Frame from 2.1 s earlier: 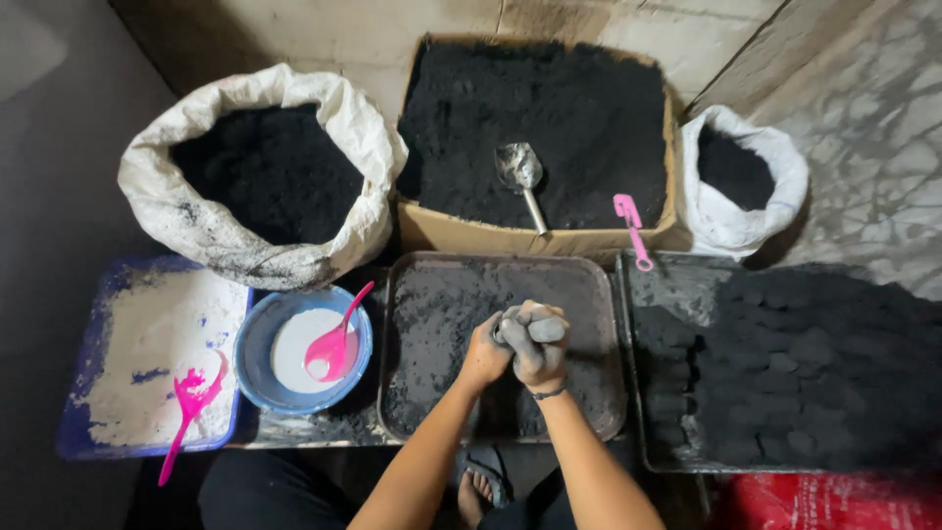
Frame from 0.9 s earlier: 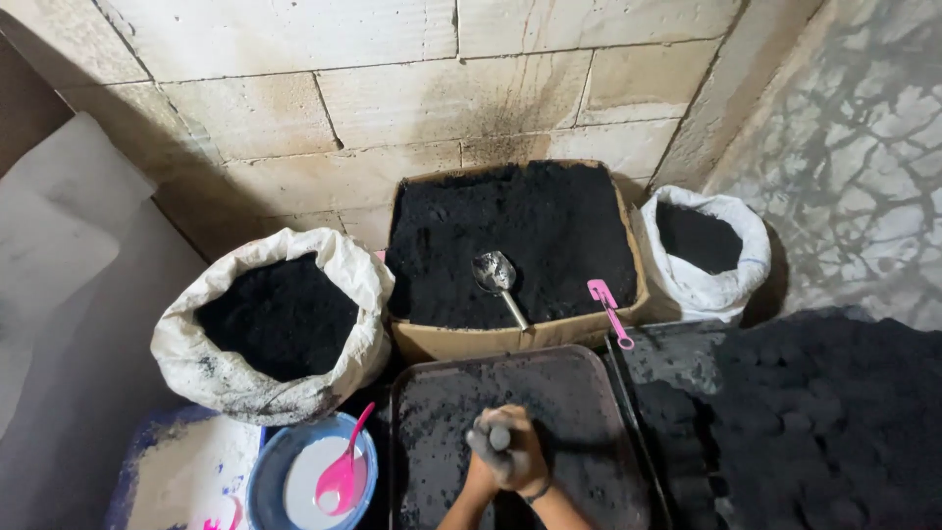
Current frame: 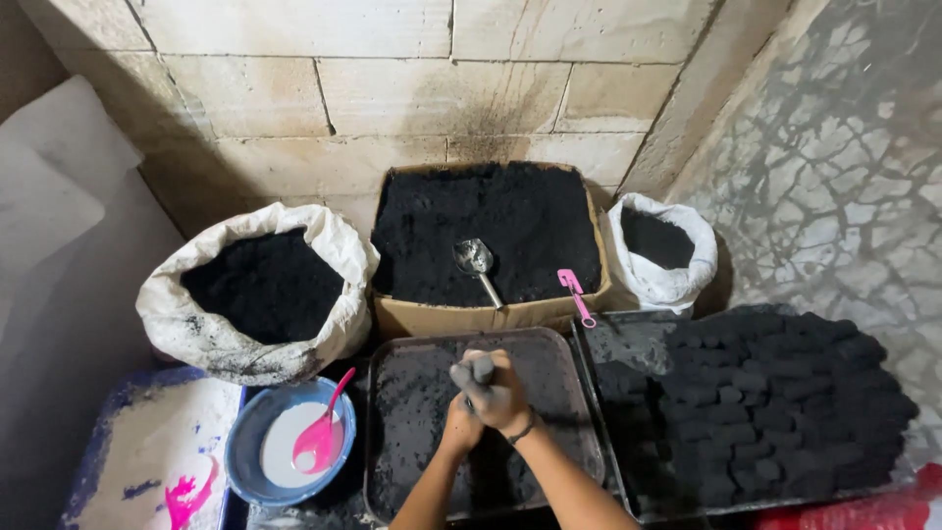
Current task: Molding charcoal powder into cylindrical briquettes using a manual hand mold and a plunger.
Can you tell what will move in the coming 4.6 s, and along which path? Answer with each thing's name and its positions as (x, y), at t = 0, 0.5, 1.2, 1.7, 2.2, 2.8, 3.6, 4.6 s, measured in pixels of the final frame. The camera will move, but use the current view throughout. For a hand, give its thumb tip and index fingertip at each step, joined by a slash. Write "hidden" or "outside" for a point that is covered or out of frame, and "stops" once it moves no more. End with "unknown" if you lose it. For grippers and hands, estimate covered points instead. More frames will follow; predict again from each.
long dark plunger rod: (477, 383) (465, 382) (478, 389) (484, 361) (494, 362) (481, 361) (504, 370) (504, 366)
left hand: (444, 522)/(446, 500) (431, 492)/(430, 477) (491, 398)/(487, 391) (493, 411)/(487, 405) (486, 407)/(491, 396) (481, 408)/(477, 408) (484, 410)/(484, 393) (481, 410)/(478, 399)
right hand: (453, 366)/(492, 386) (441, 370)/(460, 394) (452, 377)/(482, 394) (462, 326)/(489, 358) (482, 335)/(498, 354) (466, 338)/(491, 357) (493, 344)/(510, 363) (494, 345)/(512, 366)

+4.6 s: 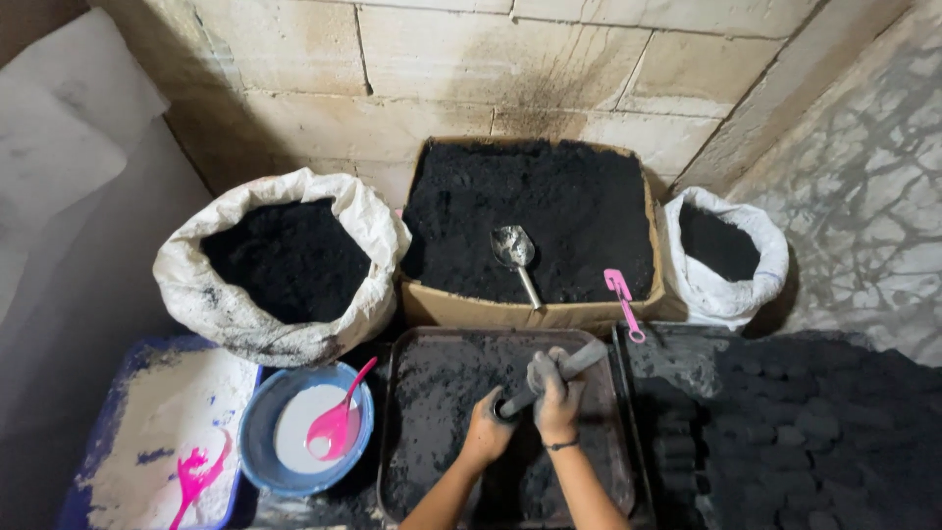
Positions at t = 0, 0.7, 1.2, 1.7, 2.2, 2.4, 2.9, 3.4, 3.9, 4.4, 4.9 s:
long dark plunger rod: (548, 381) (558, 415) (539, 404) (531, 404) (532, 438) (534, 422) (522, 413) (535, 422) (516, 417) (520, 407) (565, 398)
left hand: (511, 414)/(508, 401) (517, 420)/(504, 391) (513, 412)/(504, 393) (511, 412)/(510, 412) (516, 407)/(498, 381) (515, 408)/(516, 396) (515, 403)/(520, 396) (518, 413)/(517, 403) (518, 405)/(524, 400) (513, 402)/(521, 400) (520, 414)/(504, 385)
right hand: (539, 356)/(557, 383) (550, 393)/(559, 409) (521, 379)/(535, 408) (512, 385)/(527, 413) (509, 429)/(532, 446) (514, 409)/(534, 430) (496, 402)/(516, 423) (524, 405)/(535, 428) (485, 396)/(516, 433) (494, 391)/(517, 419) (548, 368)/(555, 375)

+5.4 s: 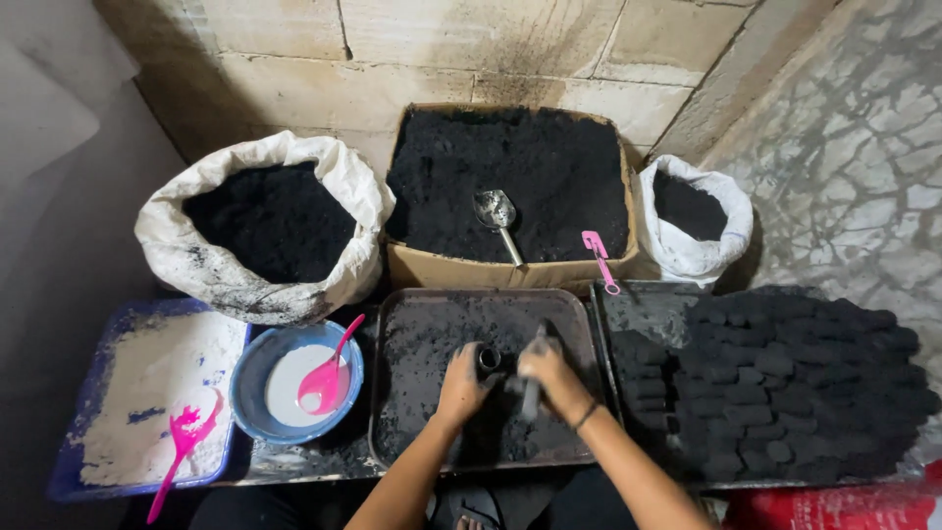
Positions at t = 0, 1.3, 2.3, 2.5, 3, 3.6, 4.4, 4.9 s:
long dark plunger rod: (534, 374) (526, 393) (545, 415) (550, 457) (544, 478) (550, 492) (548, 477) (562, 498)
metal tube mold: (487, 362) (468, 338) (465, 338) (471, 333) (498, 340) (517, 353) (540, 387) (486, 352)
left hand: (496, 376)/(485, 349) (470, 330)/(444, 351) (469, 326)/(478, 337) (471, 319)/(482, 331) (500, 333)/(508, 347) (526, 352)/(530, 361) (550, 389)/(552, 403) (503, 354)/(500, 359)
right hand: (517, 369)/(518, 365) (516, 375)/(519, 359) (537, 387)/(544, 396) (547, 444)/(548, 453) (541, 474)/(532, 479) (552, 472)/(534, 476) (545, 431)/(545, 446) (570, 508)/(564, 518)

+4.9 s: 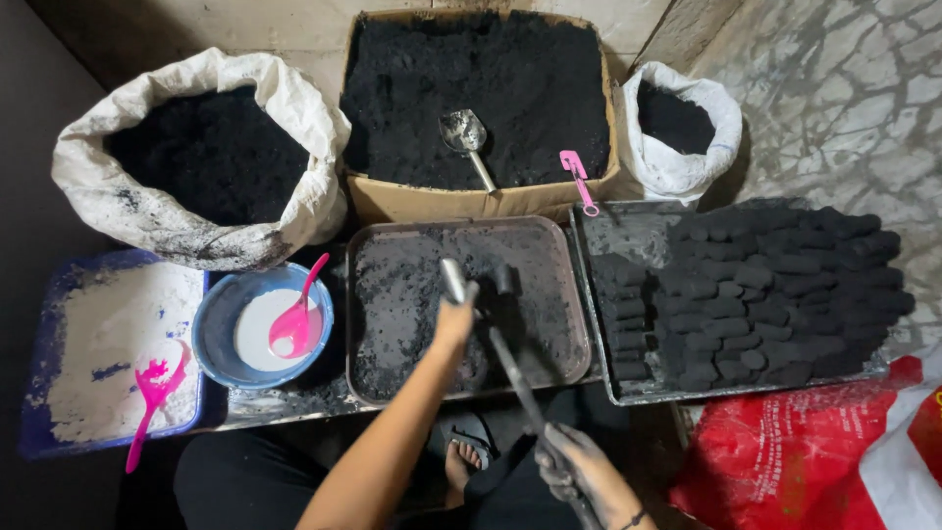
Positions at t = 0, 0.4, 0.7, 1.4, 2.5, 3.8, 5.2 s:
long dark plunger rod: (539, 420) (546, 311) (533, 304) stops
metal tube mold: (456, 284) (391, 277) (390, 276) (387, 287) stops
cylindrical charcoal briquette: (506, 280) (506, 280) (506, 280) (506, 280) (468, 294) (448, 279) (508, 323)
left hand: (475, 285)/(472, 291) (405, 308)/(373, 276) (401, 303)/(384, 277) (462, 274)/(452, 274) (473, 279)/(455, 270) (462, 259)/(446, 263) (512, 303)/(497, 314)
right hand: (545, 428)/(540, 438) (536, 306)/(547, 299) (521, 303)/(537, 286) (469, 299)/(481, 258) (456, 309)/(460, 272) (443, 304)/(458, 249) (498, 338)/(516, 302)

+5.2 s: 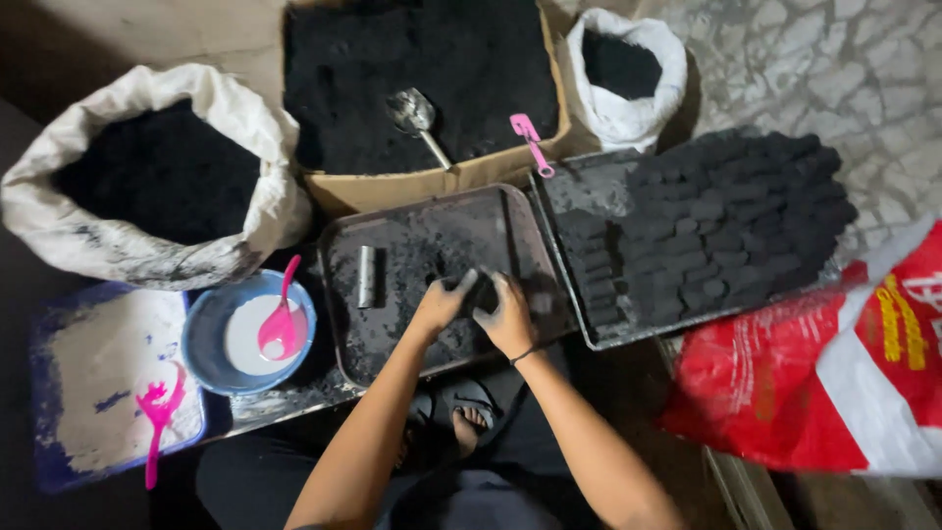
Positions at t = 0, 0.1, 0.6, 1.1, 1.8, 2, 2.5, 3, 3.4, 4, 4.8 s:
cylindrical charcoal briquette: (481, 293) (504, 292) (607, 306) (608, 313) stops
left hand: (482, 273)/(472, 286) (477, 274)/(472, 282) (434, 276)/(431, 293) (389, 289)/(384, 286) (393, 289)/(373, 283) (401, 295)/(388, 285) (395, 342)/(374, 294) (425, 335)/(392, 283) (433, 316)/(397, 263) (436, 321)/(411, 274) (432, 319)/(410, 274)
right hand: (476, 308)/(487, 272) (486, 301)/(516, 272) (589, 306)/(627, 296) (586, 317)/(626, 308) (556, 313)/(589, 300) (449, 317)/(469, 290) (417, 313)/(410, 264) (418, 310)/(424, 271) (418, 314)/(416, 255) (431, 308)/(420, 270) (432, 303)/(424, 271)

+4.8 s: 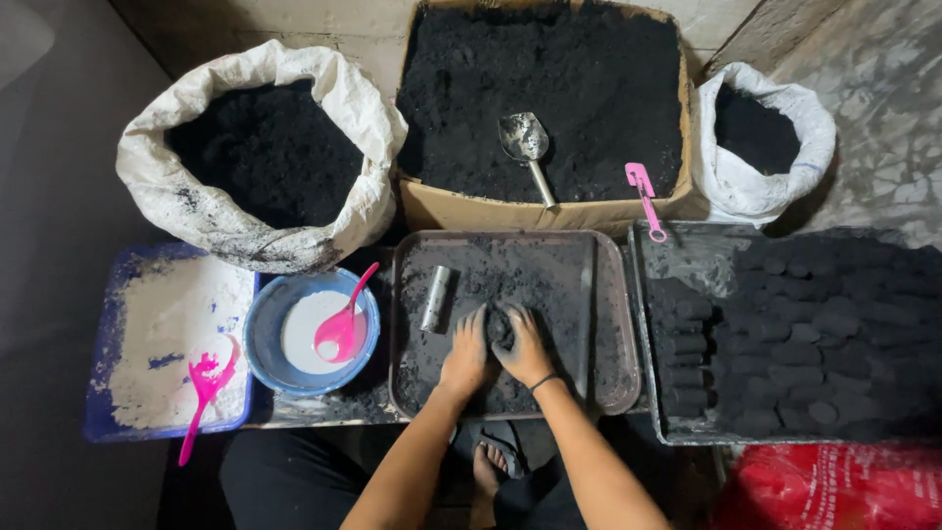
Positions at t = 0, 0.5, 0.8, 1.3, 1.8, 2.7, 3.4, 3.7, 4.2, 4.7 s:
left hand: (493, 358)/(482, 305) (480, 344)/(481, 308) (471, 342)/(478, 316) (478, 350)/(484, 322) (480, 335)/(481, 333) (469, 336)/(472, 324) (475, 373)/(471, 309) (468, 344)/(475, 299) (477, 351)/(487, 317) (483, 352)/(500, 282)
right hand: (497, 341)/(499, 307) (489, 334)/(495, 311) (494, 319)/(500, 309) (501, 328)/(506, 307) (505, 304)/(517, 295) (525, 310)/(531, 298) (507, 354)/(510, 283) (498, 340)/(482, 286) (508, 341)/(501, 315) (516, 357)/(509, 310)

